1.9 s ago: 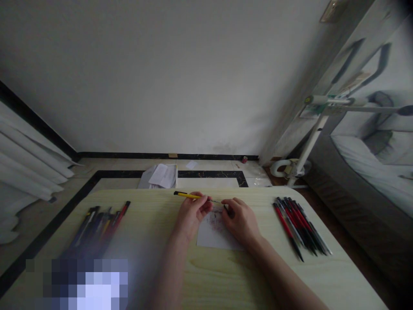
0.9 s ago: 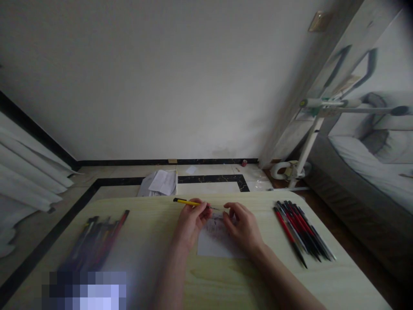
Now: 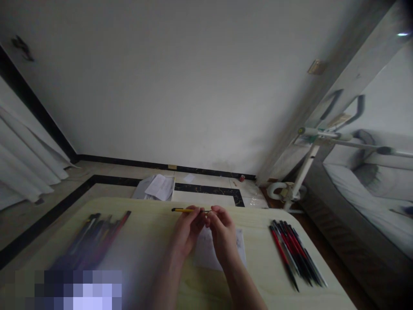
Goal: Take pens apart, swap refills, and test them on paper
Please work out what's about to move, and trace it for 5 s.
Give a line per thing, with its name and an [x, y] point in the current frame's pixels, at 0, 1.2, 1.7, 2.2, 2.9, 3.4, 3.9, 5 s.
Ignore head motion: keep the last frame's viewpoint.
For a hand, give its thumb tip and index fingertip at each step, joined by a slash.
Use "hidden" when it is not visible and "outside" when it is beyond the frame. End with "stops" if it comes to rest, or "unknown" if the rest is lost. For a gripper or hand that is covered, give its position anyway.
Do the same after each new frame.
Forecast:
right hand: [211, 214]/[214, 210] [213, 214]/[213, 215] [212, 212]/[213, 216] stops

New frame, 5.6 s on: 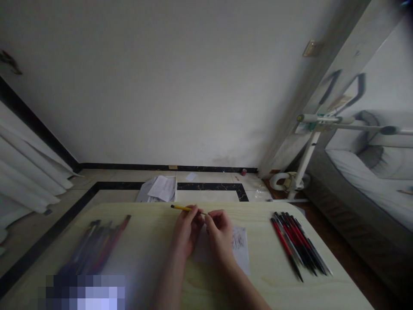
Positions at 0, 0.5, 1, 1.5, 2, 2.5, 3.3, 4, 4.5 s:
yellow pen with black clicker: [188, 209] [187, 209] [184, 208] [182, 210] [184, 211] [182, 210] [188, 210] [195, 212] [202, 218]
small metal pen spring: hidden hidden [204, 215] [207, 213] [227, 210] hidden hidden hidden hidden
left hand: [198, 208]/[196, 209] [193, 206]/[197, 210] [191, 206]/[193, 209] [186, 205]/[189, 208] [178, 205]/[185, 210] [180, 205]/[185, 211] [189, 208]/[191, 209] [196, 212]/[197, 214] [208, 220]/[207, 222]
right hand: [207, 216]/[210, 219] [206, 217]/[209, 219] [208, 217]/[210, 219] [211, 214]/[213, 217] [231, 212]/[234, 212] [236, 238]/[235, 241] [239, 232]/[237, 231] [206, 229]/[211, 221] [215, 227]/[212, 223]

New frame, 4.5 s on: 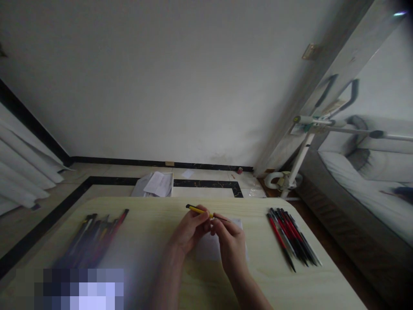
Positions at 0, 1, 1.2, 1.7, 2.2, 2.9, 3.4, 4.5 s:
yellow pen with black clicker: [202, 212] [206, 212] [207, 212] [211, 212] [215, 212] stops
left hand: [209, 214]/[208, 216] [214, 214]/[215, 217] [213, 213]/[217, 214] [209, 207]/[218, 212] [200, 202]/[208, 207] [208, 207]/[209, 209] [207, 208]/[207, 209] [207, 208]/[206, 204]
right hand: [216, 221]/[212, 217] [221, 219]/[216, 218] [222, 219]/[217, 217] [226, 217]/[222, 216] [231, 215]/[227, 214] [231, 216]/[226, 216] [229, 216]/[226, 215] [234, 217]/[225, 214]

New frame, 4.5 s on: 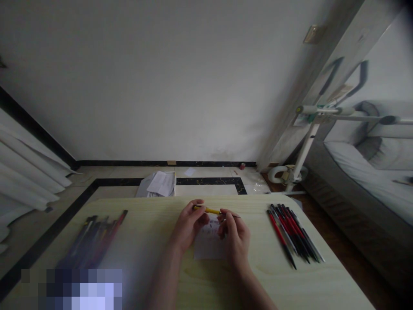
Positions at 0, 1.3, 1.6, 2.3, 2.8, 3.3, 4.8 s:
left hand: [203, 208]/[202, 203] [201, 205]/[196, 193] [199, 204]/[193, 196] stops
right hand: [229, 215]/[221, 212] [221, 219]/[216, 213] [218, 221]/[213, 212] [214, 223]/[210, 212] [212, 225]/[208, 212] [213, 225]/[207, 213] [213, 224]/[214, 220]

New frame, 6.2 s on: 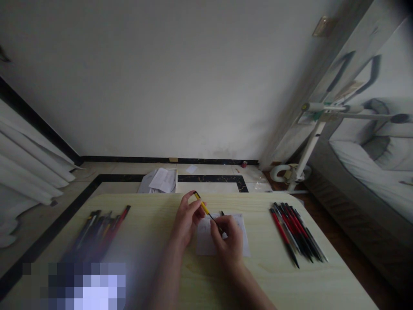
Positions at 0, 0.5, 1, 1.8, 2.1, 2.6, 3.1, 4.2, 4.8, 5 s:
left hand: [201, 200]/[196, 191] [200, 200]/[195, 191] [200, 200]/[195, 190] [199, 201]/[194, 190] [199, 200]/[193, 189] [200, 201]/[194, 190] [200, 200]/[198, 197] [200, 201]/[193, 189] [199, 200]/[199, 200] [200, 200]/[198, 196]

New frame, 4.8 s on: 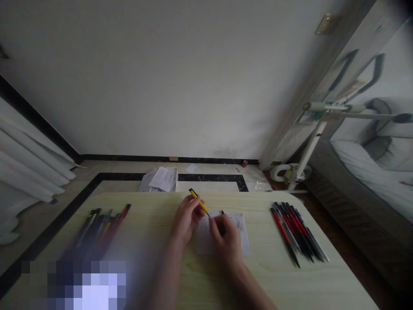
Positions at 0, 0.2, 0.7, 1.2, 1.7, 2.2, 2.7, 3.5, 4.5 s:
left hand: [200, 199]/[199, 199] [201, 199]/[198, 195] [200, 199]/[190, 187] [200, 199]/[193, 188] [202, 199]/[202, 193] [202, 200]/[194, 187] [200, 198]/[200, 196] [198, 198]/[193, 188] [202, 200]/[191, 186]

